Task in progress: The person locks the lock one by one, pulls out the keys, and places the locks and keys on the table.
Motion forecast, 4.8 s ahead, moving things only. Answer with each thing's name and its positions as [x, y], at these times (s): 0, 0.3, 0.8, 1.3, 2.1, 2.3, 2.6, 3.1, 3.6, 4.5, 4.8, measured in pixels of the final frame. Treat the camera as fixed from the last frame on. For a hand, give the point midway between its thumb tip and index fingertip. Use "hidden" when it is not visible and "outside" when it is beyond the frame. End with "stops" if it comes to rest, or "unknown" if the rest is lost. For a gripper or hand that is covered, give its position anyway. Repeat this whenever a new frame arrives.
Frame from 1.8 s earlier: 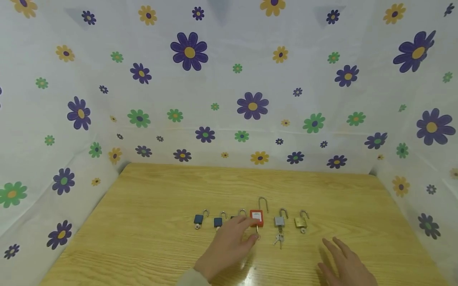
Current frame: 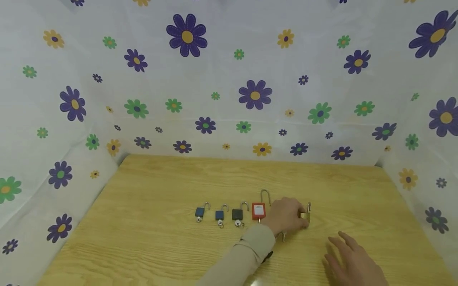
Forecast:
brass padlock: [305, 214] [309, 212] [293, 212] [278, 222] [276, 224] [277, 225] [278, 225] [275, 226] [275, 225] [279, 232] [279, 233]
left hand: [294, 216] [298, 211] [284, 210] [268, 221] [267, 226] [268, 227] [268, 226] [265, 225] [266, 227] [265, 235] [264, 235]
right hand: [313, 241] [313, 238] [313, 231] [296, 225] [271, 212] [273, 212] [271, 213] [268, 214] [268, 218] [270, 224] [271, 224]

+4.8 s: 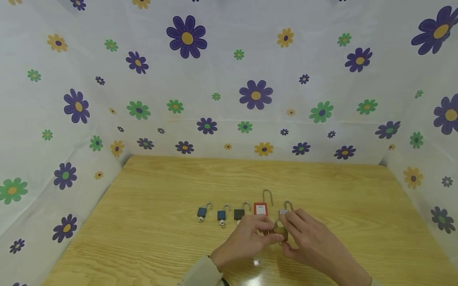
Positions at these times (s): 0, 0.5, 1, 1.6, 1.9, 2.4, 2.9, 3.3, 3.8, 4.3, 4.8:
brass padlock: [281, 233] [282, 234] [282, 235] [279, 232] [276, 226] [276, 224] [276, 225] [276, 226] [276, 225] [278, 224] [275, 221]
left hand: [266, 235] [265, 235] [268, 237] [270, 229] [267, 223] [266, 220] [267, 220] [268, 221] [267, 221] [268, 219] [265, 216]
right hand: [272, 224] [273, 225] [273, 226] [268, 222] [268, 220] [267, 230] stops

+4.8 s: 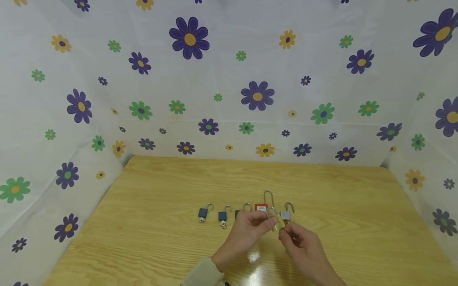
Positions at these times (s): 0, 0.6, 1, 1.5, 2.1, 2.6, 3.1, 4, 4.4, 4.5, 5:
brass padlock: [276, 222] [278, 221] [277, 222] [269, 213] [261, 215] [260, 216] [263, 219] [299, 215] stops
single small silver key: [281, 230] [283, 230] [282, 231] [280, 230] [303, 230] stops
left hand: [267, 217] [268, 218] [268, 217] [260, 208] [257, 210] [256, 212] [259, 215] [289, 214] [288, 212] stops
right hand: [270, 230] [272, 230] [272, 231] [270, 232] [290, 229] [297, 230] [296, 231] [301, 233] stops

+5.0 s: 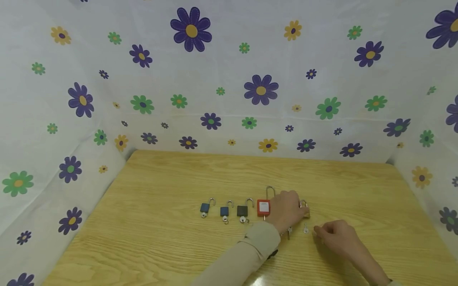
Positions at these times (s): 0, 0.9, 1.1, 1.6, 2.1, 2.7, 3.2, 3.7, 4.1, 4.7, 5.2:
silver padlock: [288, 212] [288, 212] [288, 212] [287, 210] [284, 211] [283, 209] [283, 202] [282, 206] [279, 209] [285, 218] [286, 219]
bunch of silver keys: [289, 232] [289, 232] [289, 232] [289, 232] [285, 228] [285, 225] [275, 217] [274, 221] [273, 225] [279, 232] [280, 233]
left hand: [290, 206] [287, 204] [279, 200] [276, 211] [273, 214] [274, 214] [276, 202] [274, 206] [272, 209] [276, 218] [278, 218]
right hand: [304, 228] [304, 229] [304, 229] [304, 230] [305, 230] [305, 228] [303, 226] [299, 216] [290, 207] [280, 207] [281, 206]

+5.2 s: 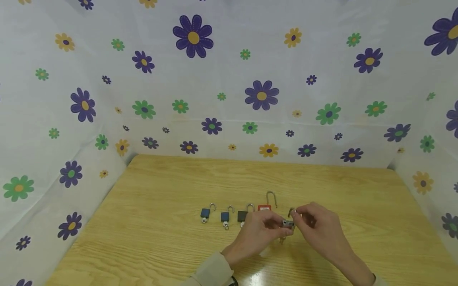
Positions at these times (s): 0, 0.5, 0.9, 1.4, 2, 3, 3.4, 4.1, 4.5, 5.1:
silver padlock: [288, 224] [288, 223] [285, 220] [285, 219] [286, 219] [284, 220] [283, 219] [277, 218] stops
bunch of silver keys: [282, 238] [283, 237] [282, 235] [285, 232] [286, 235] [287, 234] [287, 236] [288, 246] [290, 240] [289, 242]
left hand: [279, 223] [279, 221] [277, 218] [276, 215] [277, 216] [275, 216] [274, 214] [268, 211] stops
right hand: [282, 211] [280, 211] [279, 210] [279, 220] [277, 230] [274, 227] [275, 229] [277, 241] [280, 233] [280, 231]

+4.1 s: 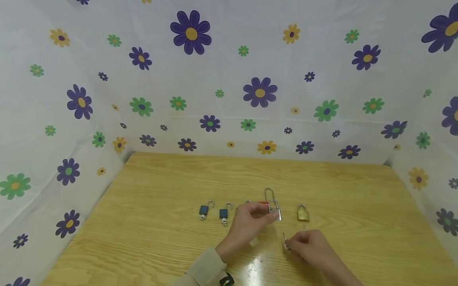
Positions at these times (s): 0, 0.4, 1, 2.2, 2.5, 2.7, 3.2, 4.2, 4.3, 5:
silver padlock: [275, 214] [274, 215] [274, 216] [276, 219] [278, 220] [281, 218] [285, 213] stops
left hand: [266, 208] [266, 209] [265, 210] [268, 214] [270, 215] [274, 214] [277, 210] [269, 207] [269, 207] [255, 204]
right hand: [275, 237] [278, 229] [278, 227] [288, 229] [291, 230] [293, 230] [295, 231] stops

